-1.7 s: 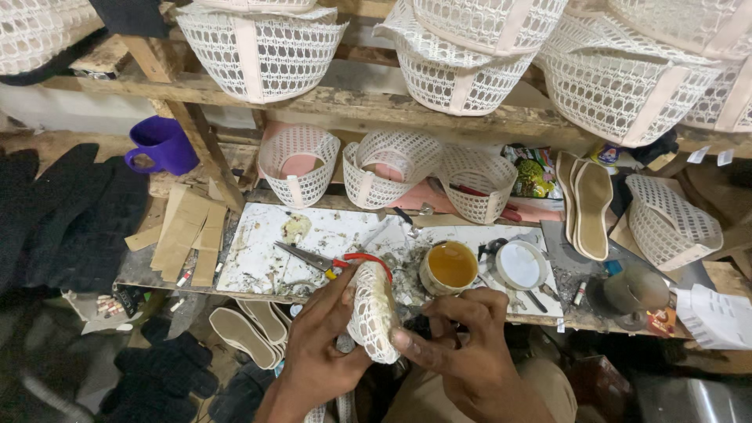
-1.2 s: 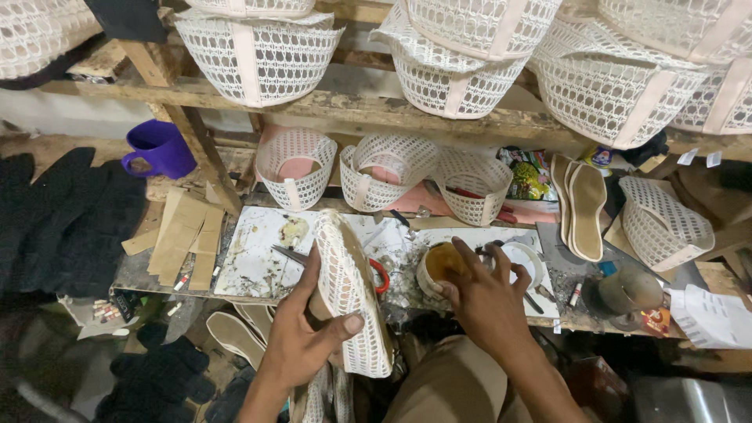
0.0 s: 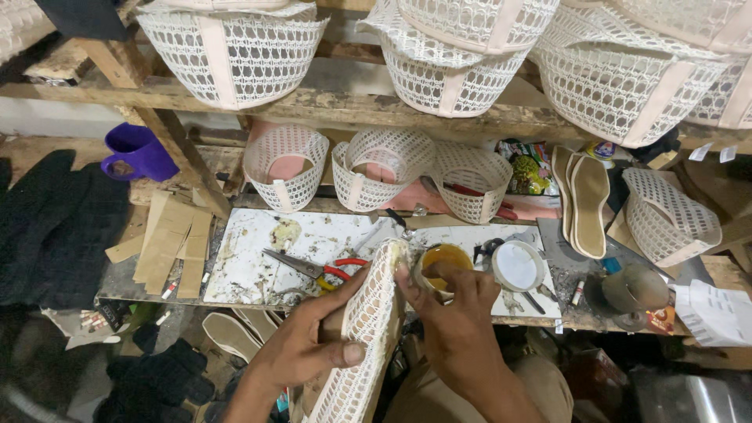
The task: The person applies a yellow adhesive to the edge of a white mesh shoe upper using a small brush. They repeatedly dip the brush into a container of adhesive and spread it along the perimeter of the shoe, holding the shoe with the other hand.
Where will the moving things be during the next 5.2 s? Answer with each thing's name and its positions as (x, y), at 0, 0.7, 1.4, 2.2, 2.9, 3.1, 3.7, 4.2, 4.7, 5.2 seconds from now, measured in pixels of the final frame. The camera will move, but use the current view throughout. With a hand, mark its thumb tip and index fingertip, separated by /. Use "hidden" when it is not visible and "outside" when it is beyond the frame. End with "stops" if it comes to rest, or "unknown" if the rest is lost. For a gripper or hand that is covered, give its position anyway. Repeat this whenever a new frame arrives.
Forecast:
white mesh shoe on a last: (364, 335) (360, 347) (359, 348) (362, 350) (364, 352) (354, 341) (351, 334) (352, 326) (359, 307) (368, 270)
left hand: (359, 353)/(368, 271) (347, 346)/(376, 286) (339, 337)/(372, 301) (351, 336)/(371, 295) (344, 328)/(372, 312) (326, 303)/(364, 306) (321, 285)/(372, 287) (316, 275)/(367, 283) (286, 286)/(349, 262) (356, 326)/(373, 301)
right hand: (437, 314)/(399, 272) (451, 292)/(410, 265) (427, 329)/(386, 320) (430, 328)/(397, 310) (412, 353)/(378, 346) (432, 339)/(392, 306) (394, 380)/(350, 390) (371, 395)/(331, 389) (414, 340)/(440, 277) (399, 344)/(470, 268)

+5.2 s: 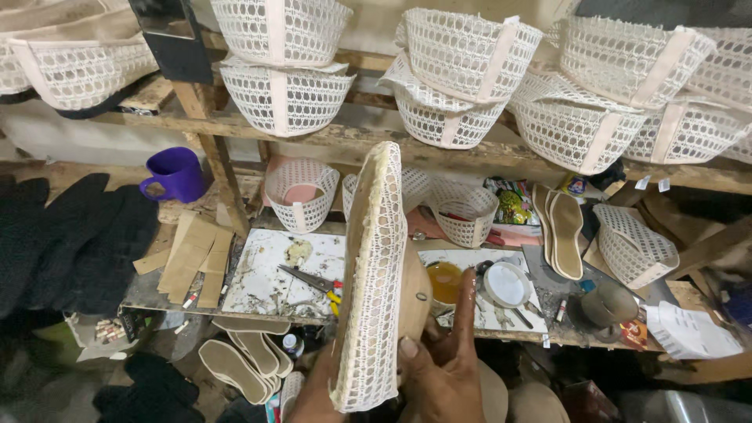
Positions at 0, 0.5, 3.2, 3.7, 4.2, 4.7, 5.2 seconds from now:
white mesh shoe on a last: (376, 282) (362, 274) hidden hidden hidden hidden hidden
left hand: (362, 336)/(377, 316) (359, 343)/(352, 317) unknown
right hand: (407, 340)/(466, 279) (383, 346)/(463, 272) (594, 408)/(620, 368) outside (451, 324)/(452, 289) (434, 295)/(439, 264) (462, 290)/(478, 259)

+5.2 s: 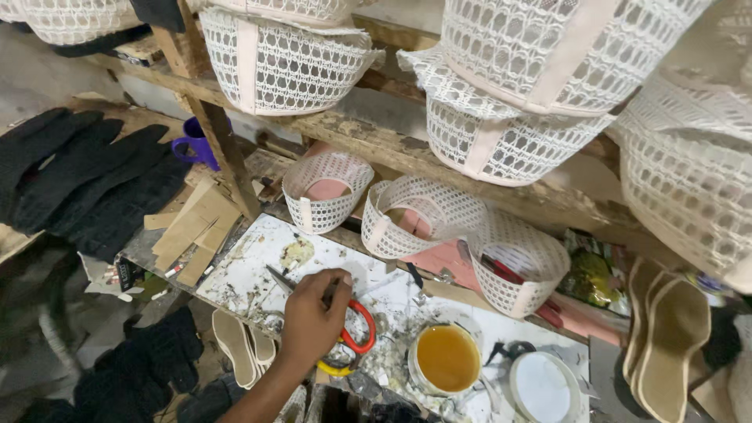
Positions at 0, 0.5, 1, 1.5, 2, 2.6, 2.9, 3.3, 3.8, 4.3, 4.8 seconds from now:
white mesh shoe on a last: hidden hidden outside outside outside (378, 420) (359, 402) (348, 372) (351, 374) (348, 376) (345, 376)
left hand: (346, 282)/(344, 277) (328, 269)/(331, 263) outside (335, 402)/(396, 411) (324, 391)/outside (334, 380)/(380, 409) (322, 409)/(354, 367) (276, 359)/(336, 342) (302, 382)/(344, 344) (309, 385)/(345, 343) (315, 379)/(345, 336)
right hand: (498, 354)/(532, 323) outside outside (449, 340)/(471, 290) (470, 325)/(468, 282) (426, 350)/(472, 311) (434, 356)/(470, 305) (449, 376)/(497, 318) (441, 385)/(457, 362) (461, 386)/(468, 371) (457, 394)/(436, 382)

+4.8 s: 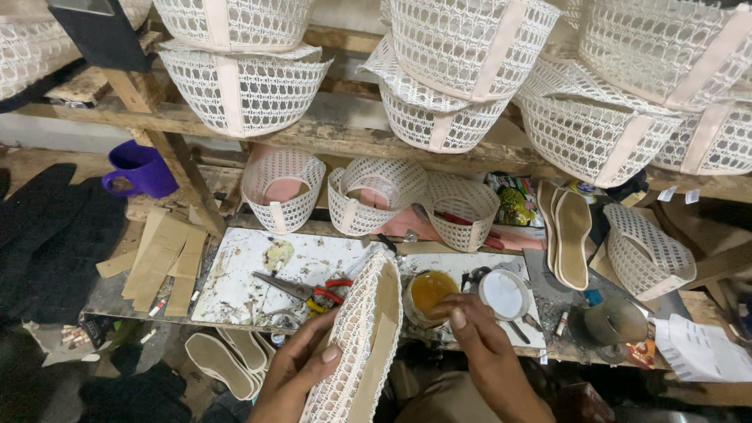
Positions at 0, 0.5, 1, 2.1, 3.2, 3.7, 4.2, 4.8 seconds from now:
white mesh shoe on a last: (357, 341) (367, 341) (369, 342) (365, 345) (357, 345) (364, 364) (354, 360) (323, 340)
left hand: (336, 351)/(344, 311) (348, 346)/(354, 304) (357, 342)/(357, 299) (353, 345)/(354, 302) (351, 343)/(347, 296) (348, 364)/(359, 324) (351, 342)/(356, 308) (284, 328)/(316, 308)
right hand: (448, 319)/(429, 319) (427, 363)/(404, 318) (417, 367)/(395, 322) (433, 362)/(393, 340) outside/(377, 413) (448, 347)/(402, 333) outside/(366, 416) (433, 331)/(435, 290)

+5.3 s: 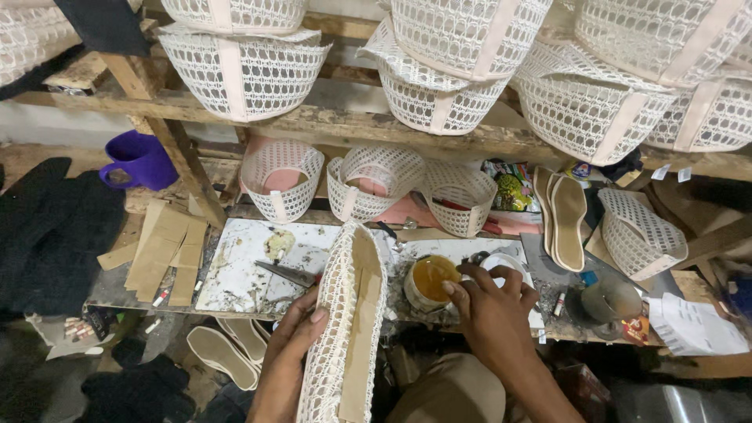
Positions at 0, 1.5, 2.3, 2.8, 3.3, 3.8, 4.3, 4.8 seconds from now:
white mesh shoe on a last: (343, 327) (354, 317) (354, 317) (347, 317) (341, 322) (356, 327) (355, 340) (339, 339)
left hand: (321, 314)/(330, 285) (348, 297)/(339, 265) (349, 298)/(335, 262) (343, 291)/(324, 269) (337, 289)/(319, 271) (344, 324)/(345, 280) (347, 321)/(356, 296) (330, 301)/(333, 288)
right hand: (452, 293)/(453, 294) (403, 386)/(380, 349) (402, 370)/(381, 351) (404, 398)/(378, 383) (381, 410)/(374, 399) (401, 373)/(367, 359) (396, 394)/(363, 384) outside/(347, 422)

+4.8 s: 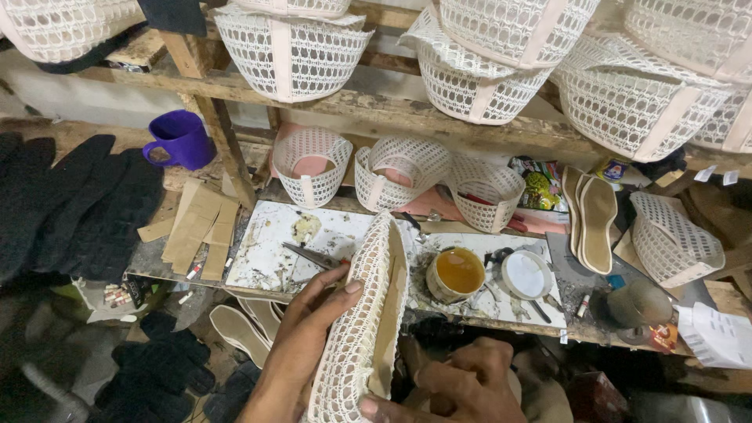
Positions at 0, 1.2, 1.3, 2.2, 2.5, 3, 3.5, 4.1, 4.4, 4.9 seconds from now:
white mesh shoe on a last: (362, 322) (298, 292) (300, 309) (354, 332) (357, 333) (361, 336) (363, 337) (363, 339) (357, 344) (353, 341)
left hand: (356, 284)/(358, 273) (238, 275)/(276, 255) (259, 268)/(297, 256) (335, 288)/(371, 283) (334, 298)/(371, 286) (330, 295)/(360, 288) (335, 304)/(351, 309) (337, 301)/(371, 305) (350, 342)/(364, 308) (343, 312)/(365, 296)
right hand: (391, 411)/(371, 399) (445, 288)/(453, 253) (449, 295)/(460, 261) (422, 324)/(398, 295) (419, 328)/(397, 294) (425, 331)/(400, 296) (432, 328)/(416, 312) (415, 343)/(392, 313) (439, 325)/(411, 293) (425, 340)/(394, 315)

